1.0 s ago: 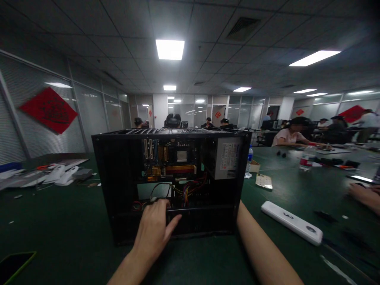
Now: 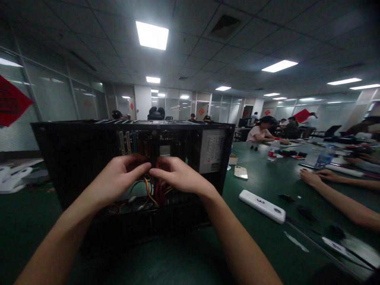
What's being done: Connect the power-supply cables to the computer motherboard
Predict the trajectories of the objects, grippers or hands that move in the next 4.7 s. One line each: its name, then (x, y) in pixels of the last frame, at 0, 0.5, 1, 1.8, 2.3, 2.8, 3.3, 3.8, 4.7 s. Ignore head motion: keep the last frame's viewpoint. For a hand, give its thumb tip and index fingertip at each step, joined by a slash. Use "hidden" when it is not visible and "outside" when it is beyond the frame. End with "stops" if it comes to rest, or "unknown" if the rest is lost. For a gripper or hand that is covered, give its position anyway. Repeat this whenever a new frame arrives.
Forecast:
multicolored power cable bundle with black connector: (156, 184) (164, 177) (166, 180) (162, 176) (160, 186) (155, 186) stops
left hand: (153, 163)/(152, 161) (152, 181)/(158, 159) (157, 182)/(164, 159) (156, 178)/(159, 151) (155, 196)/(160, 160) (152, 192)/(157, 162) (155, 194)/(159, 164) (154, 194)/(158, 165) (151, 189)/(157, 164)
right hand: (148, 171)/(147, 169) (161, 165)/(163, 168) (165, 167)/(160, 153) (157, 163)/(146, 148) (155, 176)/(150, 145) (150, 188)/(139, 149) (152, 188)/(142, 150) (149, 189)/(142, 151) (143, 189)/(138, 151)

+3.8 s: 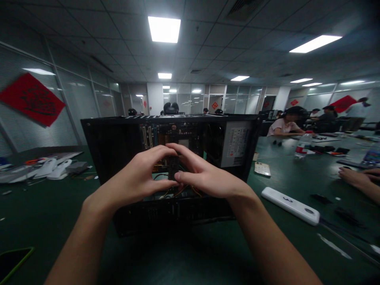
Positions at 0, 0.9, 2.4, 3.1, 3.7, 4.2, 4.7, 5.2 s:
left hand: (179, 183)/(181, 157) (175, 179)/(179, 156) (171, 179)/(177, 157) (173, 180)/(179, 159) (180, 183)/(183, 159) (180, 183)/(183, 160) (175, 183)/(182, 158) (174, 184)/(180, 159)
right hand: (174, 178)/(164, 143) (169, 177)/(162, 143) (165, 176)/(160, 146) (166, 178)/(159, 147) (176, 180)/(165, 150) (175, 180)/(164, 150) (172, 182)/(163, 150) (170, 180)/(160, 151)

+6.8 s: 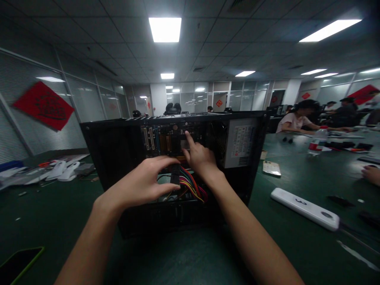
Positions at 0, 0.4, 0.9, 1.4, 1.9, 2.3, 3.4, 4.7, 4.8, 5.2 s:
right hand: (184, 150)/(187, 133) (187, 142)/(209, 126) (185, 148)/(199, 130) (185, 147)/(197, 132) (185, 146)/(199, 130) (187, 147)/(198, 130) (177, 146)/(176, 129) (170, 144)/(172, 129) (170, 144)/(172, 129) (168, 146)/(172, 129)

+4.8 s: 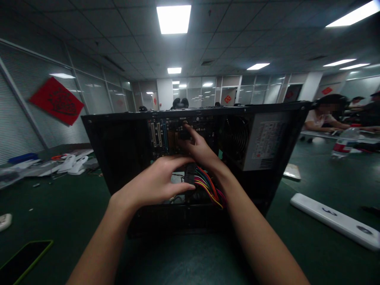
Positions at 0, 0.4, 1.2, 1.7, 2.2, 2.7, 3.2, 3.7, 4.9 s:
multicolored power cable bundle with black connector: (202, 181) (202, 181) (198, 180) (198, 180) (200, 180) (200, 180) (199, 177) (198, 183) (193, 183)
left hand: (195, 189)/(199, 163) (194, 188)/(198, 163) (190, 186)/(195, 162) (192, 187)/(197, 163) (193, 186)/(199, 162) (194, 186)/(199, 162) (191, 179)/(194, 153) (190, 182)/(195, 155) (187, 175)/(190, 171)
right hand: (178, 140)/(181, 125) (176, 143)/(181, 124) (185, 140)/(187, 123) (185, 138)/(187, 122) (185, 138)/(185, 123) (187, 140)/(185, 122) (200, 154)/(181, 140) (197, 177)/(183, 173) (201, 175)/(200, 170)

